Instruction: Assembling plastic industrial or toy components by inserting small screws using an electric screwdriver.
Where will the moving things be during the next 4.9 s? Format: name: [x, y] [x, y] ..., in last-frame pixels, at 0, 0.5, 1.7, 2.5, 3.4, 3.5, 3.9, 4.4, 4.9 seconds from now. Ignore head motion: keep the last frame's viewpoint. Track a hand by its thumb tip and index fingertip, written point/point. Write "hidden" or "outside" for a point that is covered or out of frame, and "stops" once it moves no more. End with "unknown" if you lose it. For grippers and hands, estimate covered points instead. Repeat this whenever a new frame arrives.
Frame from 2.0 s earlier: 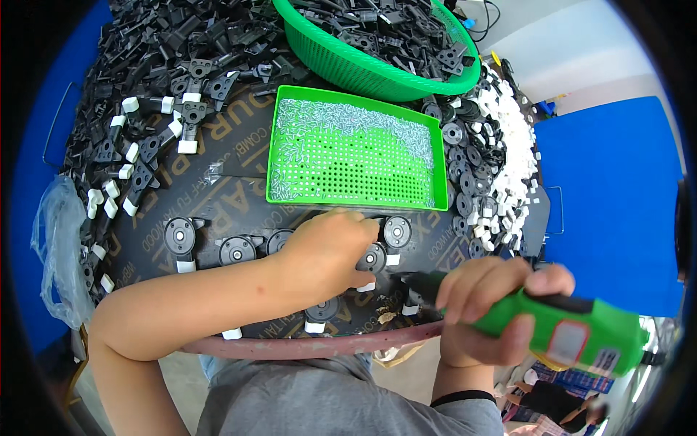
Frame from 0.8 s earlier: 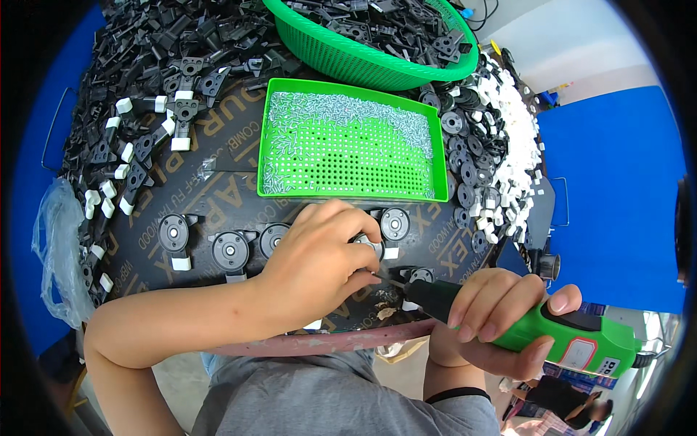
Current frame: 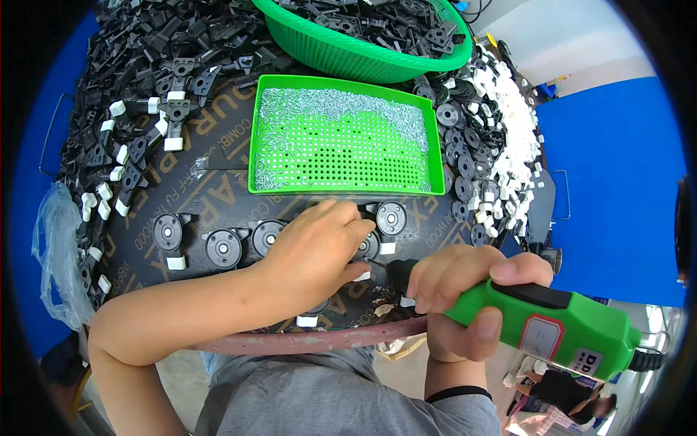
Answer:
green electric screwdriver: [526, 320] [512, 314] [514, 145] [549, 331] [546, 319] [549, 319] [552, 316] [554, 329] [554, 334]
left hand: [356, 270]/[368, 229] [354, 269]/[368, 230] [328, 336]/[327, 291] [417, 298]/[421, 260] [414, 298]/[419, 274] stops
right hand: [486, 328]/[506, 264] [456, 334]/[473, 267] [476, 117]/[482, 99] [534, 328]/[548, 288] [526, 318]/[539, 278] [528, 313]/[541, 274] [537, 318]/[546, 274] [528, 333]/[549, 288] [528, 342]/[552, 297]

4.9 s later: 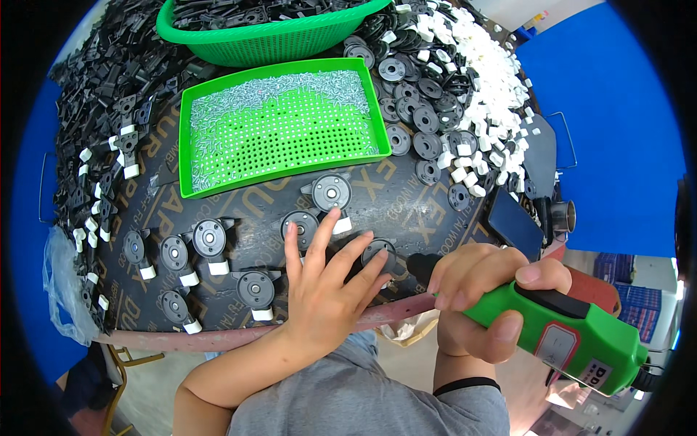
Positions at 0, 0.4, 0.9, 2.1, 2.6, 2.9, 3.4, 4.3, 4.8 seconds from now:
green electric screwdriver: [541, 326] [542, 333] [536, 319] [546, 331] [588, 244] [540, 106] [407, 57] [547, 322] [525, 306]
left hand: [379, 280]/[378, 256] [378, 282]/[381, 254] [379, 279]/[377, 240] [380, 282]/[380, 264] [240, 188]/[236, 162] [279, 257]/[275, 192] [371, 314]/[382, 291] [384, 283]/[384, 235] [383, 279]/[383, 235]
right hand: [496, 339]/[536, 267] [493, 348]/[533, 281] [492, 326]/[524, 259] [535, 379]/[563, 301] [591, 294]/[578, 160] [461, 62]/[466, 29] [333, 56]/[352, 28] [515, 338]/[544, 266] [478, 303]/[511, 247]

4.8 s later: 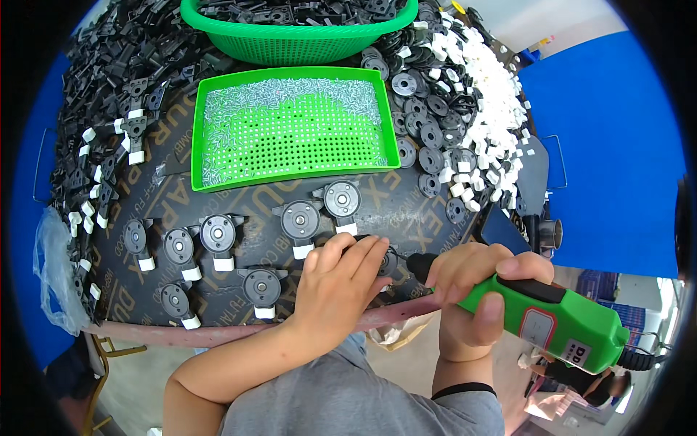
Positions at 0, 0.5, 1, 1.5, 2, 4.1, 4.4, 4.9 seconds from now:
green electric screwdriver: [523, 311] [515, 297] [466, 93] [458, 90] [547, 332] [438, 81] [437, 79] [489, 110]
black disc assembly with white tip: [386, 262] [372, 266] [358, 271] [359, 266] stops
left hand: [383, 283]/[388, 242] [380, 289]/[381, 248] [365, 298]/[348, 252] [365, 291]/[351, 249] [359, 286]/[350, 248] [366, 290]/[352, 249] stops
right hand: [483, 306]/[512, 260] [475, 297]/[489, 244] [403, 72]/[415, 51] [396, 69]/[410, 50] [516, 334]/[538, 259] [366, 67]/[384, 39] [362, 66]/[377, 40] [422, 87]/[435, 50]

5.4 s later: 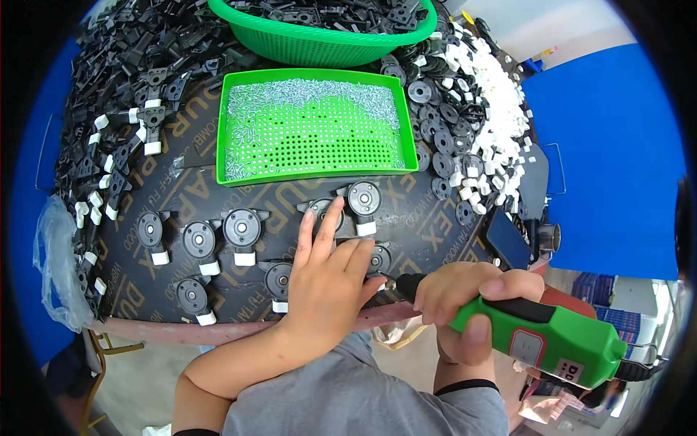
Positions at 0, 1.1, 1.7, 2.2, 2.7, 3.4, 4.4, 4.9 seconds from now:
green electric screwdriver: [517, 329] [575, 250] [459, 98] [509, 146] [439, 375] [420, 374] [448, 104] [471, 368]
black disc assembly with white tip: [280, 281] [305, 287] [314, 282] [315, 281] stops
left hand: [373, 284]/[375, 241] [304, 305]/[299, 260] [318, 309]/[307, 270] [326, 302]/[306, 260] [328, 303]/[314, 256] stops
right hand: [477, 339]/[496, 286] [548, 228]/[568, 166] [391, 73]/[408, 58] [453, 108]/[478, 77] [364, 376]/[416, 322] [328, 369]/[369, 321] [386, 77]/[409, 57] [432, 366]/[526, 270]

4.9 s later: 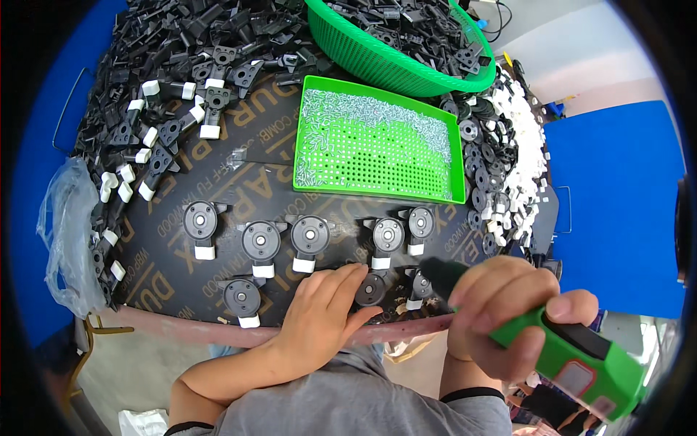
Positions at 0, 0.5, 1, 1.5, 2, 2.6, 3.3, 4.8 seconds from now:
green electric screwdriver: [544, 341] [515, 157] [568, 232] [506, 361] [496, 364] [515, 160] [554, 200] [569, 251]
left hand: [373, 314]/[363, 268] [374, 311]/[362, 268] [373, 312]/[363, 268] [372, 311]/[362, 266] [368, 309]/[363, 267] [376, 311]/[364, 268] [373, 312]/[366, 269] [343, 296]/[337, 247]
right hand: [524, 342]/[571, 285] [477, 125]/[491, 111] [567, 200]/[573, 168] [450, 370]/[487, 332] [399, 354]/[439, 320] [479, 129]/[493, 115] [527, 169]/[540, 149] [546, 220]/[557, 193]

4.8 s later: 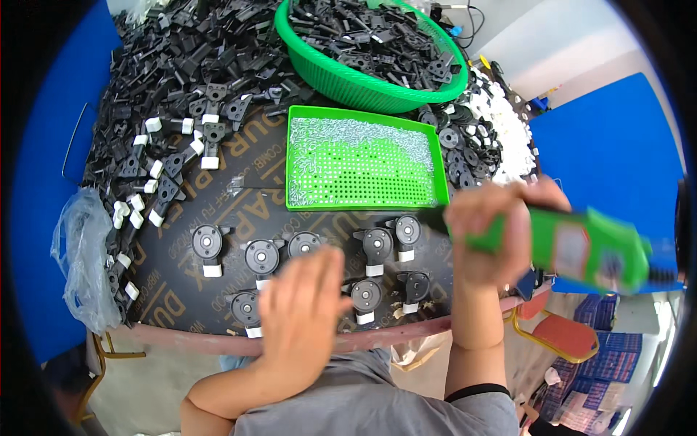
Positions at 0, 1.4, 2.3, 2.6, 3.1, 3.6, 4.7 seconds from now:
green electric screwdriver: [547, 238] [487, 289] [515, 178] [475, 140] [515, 231] [473, 299] [453, 131]
black disc assembly with white tip: [306, 246] [351, 268] stops
left hand: [344, 304]/[335, 258] [355, 287]/[344, 249] [358, 291]/[343, 254] [360, 291]/[343, 253] [359, 289]/[341, 251] [359, 289]/[343, 251] [364, 291]/[344, 252]
right hand: [518, 210]/[529, 185] [417, 292]/[447, 251] [463, 150]/[478, 131] [423, 116]/[437, 102] [503, 221]/[512, 182] [398, 304]/[431, 257] [401, 113]/[414, 94]

